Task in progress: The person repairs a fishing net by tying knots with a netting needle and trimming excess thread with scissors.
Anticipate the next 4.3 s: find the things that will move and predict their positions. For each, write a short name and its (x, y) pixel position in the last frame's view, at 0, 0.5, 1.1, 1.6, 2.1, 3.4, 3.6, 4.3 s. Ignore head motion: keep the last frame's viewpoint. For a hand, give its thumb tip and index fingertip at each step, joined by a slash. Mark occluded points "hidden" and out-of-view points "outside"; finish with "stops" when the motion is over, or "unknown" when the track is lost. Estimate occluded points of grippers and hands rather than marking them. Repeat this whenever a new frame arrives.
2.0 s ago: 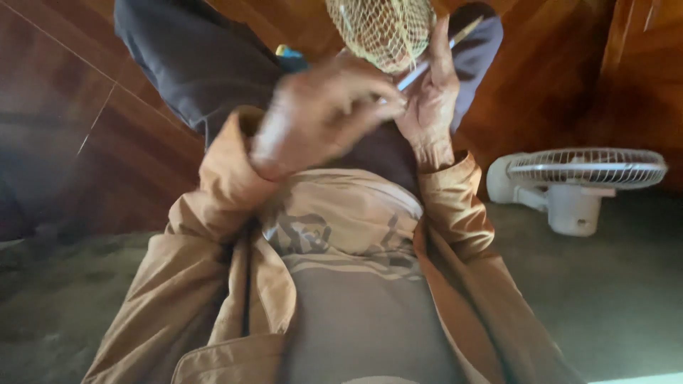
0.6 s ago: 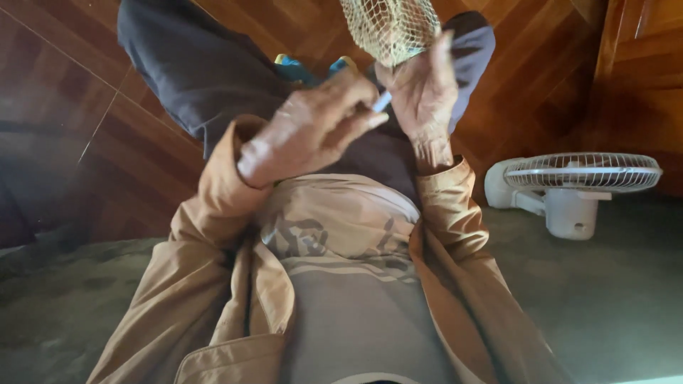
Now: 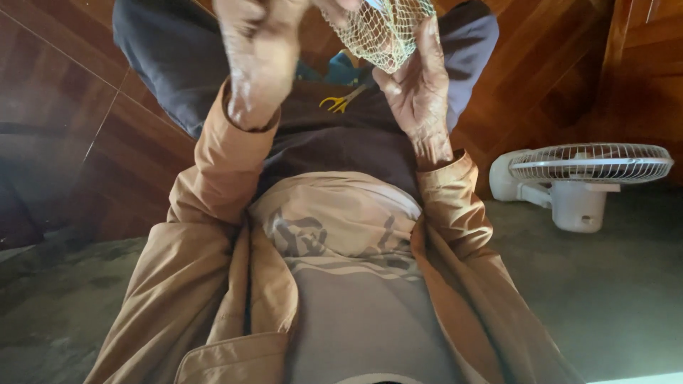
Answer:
beige fishing net: (382, 30) (388, 28) (399, 29) (396, 30) (389, 30) (397, 27) (394, 25) (386, 23)
netting needle with white thread: (372, 3) (258, 8) (345, 27) (340, 29) (309, 19) (360, 51) (354, 47) (287, 24)
left hand: outside outside/(251, 19) (381, 45)/(373, 12) (364, 38)/(363, 16) (349, 28)/(336, 33) (381, 53)/(380, 36) (370, 49)/(369, 39) (328, 32)/(329, 31)
right hand: (430, 32)/(407, 10) (415, 47)/(413, 34) (410, 44)/(406, 22) (412, 43)/(407, 22) (415, 43)/(410, 24) (407, 44)/(412, 12) (406, 43)/(411, 11) (426, 39)/(430, 42)

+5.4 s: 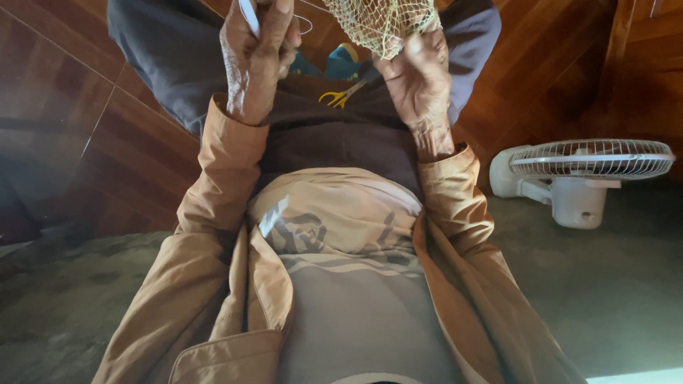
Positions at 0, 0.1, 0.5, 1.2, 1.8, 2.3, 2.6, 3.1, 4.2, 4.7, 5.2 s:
beige fishing net: (381, 21) (382, 21) (384, 19) (386, 20) (378, 22) (371, 26) (369, 27) (375, 24) (365, 28) stops
netting needle with white thread: (246, 11) (246, 10) (246, 10) (331, 31) (280, 19) (275, 20) (274, 22) (273, 25) (265, 27) (264, 28) (254, 27)
left hand: (282, 5)/outside (281, 5)/outside (283, 5)/outside (359, 40)/(349, 35) (326, 32)/(329, 31) (328, 35)/(329, 31) (327, 37)/(326, 31) (327, 42)/(324, 36) (319, 42)/(318, 34) (321, 45)/(317, 38) (314, 42)/(310, 38)
right hand: (414, 46)/(417, 30) (404, 50)/(414, 23) (399, 48)/(412, 8) (389, 49)/(404, 1) (398, 43)/(406, 4) (364, 68)/(390, 6) (377, 54)/(392, 10) (369, 69)/outside (360, 68)/(385, 7) (364, 69)/(381, 9) (359, 61)/(382, 10)

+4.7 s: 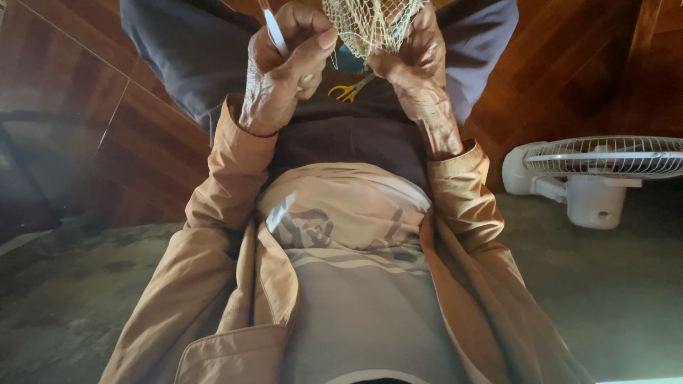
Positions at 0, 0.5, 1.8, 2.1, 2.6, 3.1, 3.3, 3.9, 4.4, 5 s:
netting needle with white thread: (271, 23) (261, 22) (303, 40) (303, 42) (302, 45) (313, 52) (334, 54) (327, 44) (314, 48) (332, 44)
left hand: (328, 40)/(325, 33) (321, 37)/(318, 33) (348, 58)/(345, 54) (346, 60)/(342, 57) (347, 64)/(342, 61) (356, 64)/(355, 52) (378, 73)/(374, 56) (372, 64)/(368, 60) (366, 65)/(361, 57) (377, 73)/(373, 79)
right hand: (373, 65)/(391, 2) (368, 56)/(392, 3) (398, 28)/(400, 4) (403, 26)/(404, 11) stops

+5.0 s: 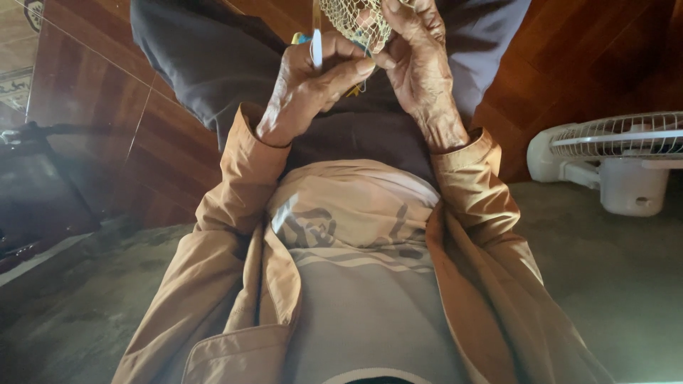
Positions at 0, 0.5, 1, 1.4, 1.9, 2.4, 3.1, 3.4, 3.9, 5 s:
netting needle with white thread: (317, 41) (310, 28) (317, 26) (313, 29) (315, 28) (319, 27) (324, 29) (323, 28) (322, 26) (313, 24)
left hand: (365, 66)/(361, 72) (354, 65)/(356, 68) (352, 63)/(355, 66) (345, 69)/(343, 69) (346, 65)/(346, 67) (348, 66)/(346, 64) (348, 62)/(342, 67) (349, 62)/(346, 67) (345, 61)/(346, 63) (347, 57)/(346, 60)
right hand: (393, 11)/outside (389, 16)/(391, 5) (387, 18)/(389, 4) (388, 20)/(391, 7) (387, 21)/(390, 9) (389, 20)/(392, 6) (389, 24)/(392, 8) (391, 24)/(394, 11) (392, 25)/(396, 10) (391, 26)/(391, 20)

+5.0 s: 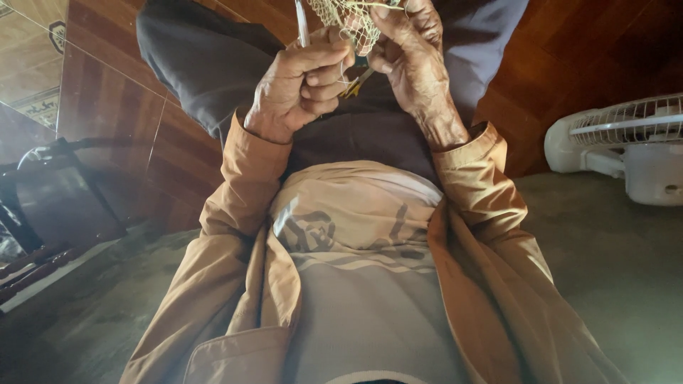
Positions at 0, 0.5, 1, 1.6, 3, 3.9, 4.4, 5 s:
left hand: (338, 50)/(337, 53) (345, 50)/(342, 52) (340, 47)/(343, 52) (344, 40)/(346, 50) (343, 43)/(349, 45) (347, 39)/(351, 53) (347, 37)/(350, 48) (346, 35)/(351, 37)
right hand: (383, 14)/(383, 7) (383, 11)/(383, 1) (383, 10)/outside (392, 10)/outside (396, 3)/outside (401, 7)/outside (398, 12)/outside (400, 9)/outside

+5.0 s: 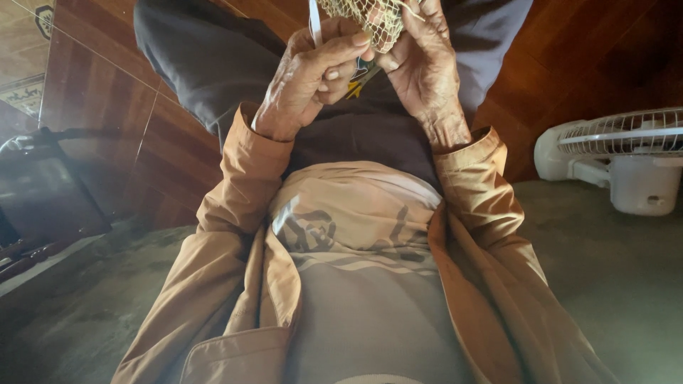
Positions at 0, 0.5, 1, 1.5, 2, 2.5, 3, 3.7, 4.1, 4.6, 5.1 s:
netting needle with white thread: (314, 16) (315, 17) (313, 18) (312, 18) (312, 18) (311, 16) (306, 15) (301, 18) (296, 20) (289, 21) (284, 23)
left hand: (356, 40)/(361, 42) (358, 38)/(360, 50) (359, 42)/(362, 51) (355, 40)/(360, 49) (356, 38)/(360, 40) (357, 32)/(364, 39) (353, 33)/(362, 38) (352, 36)/(358, 30) (351, 34)/(352, 20) (346, 30)/(351, 18) (342, 27)/(340, 16)

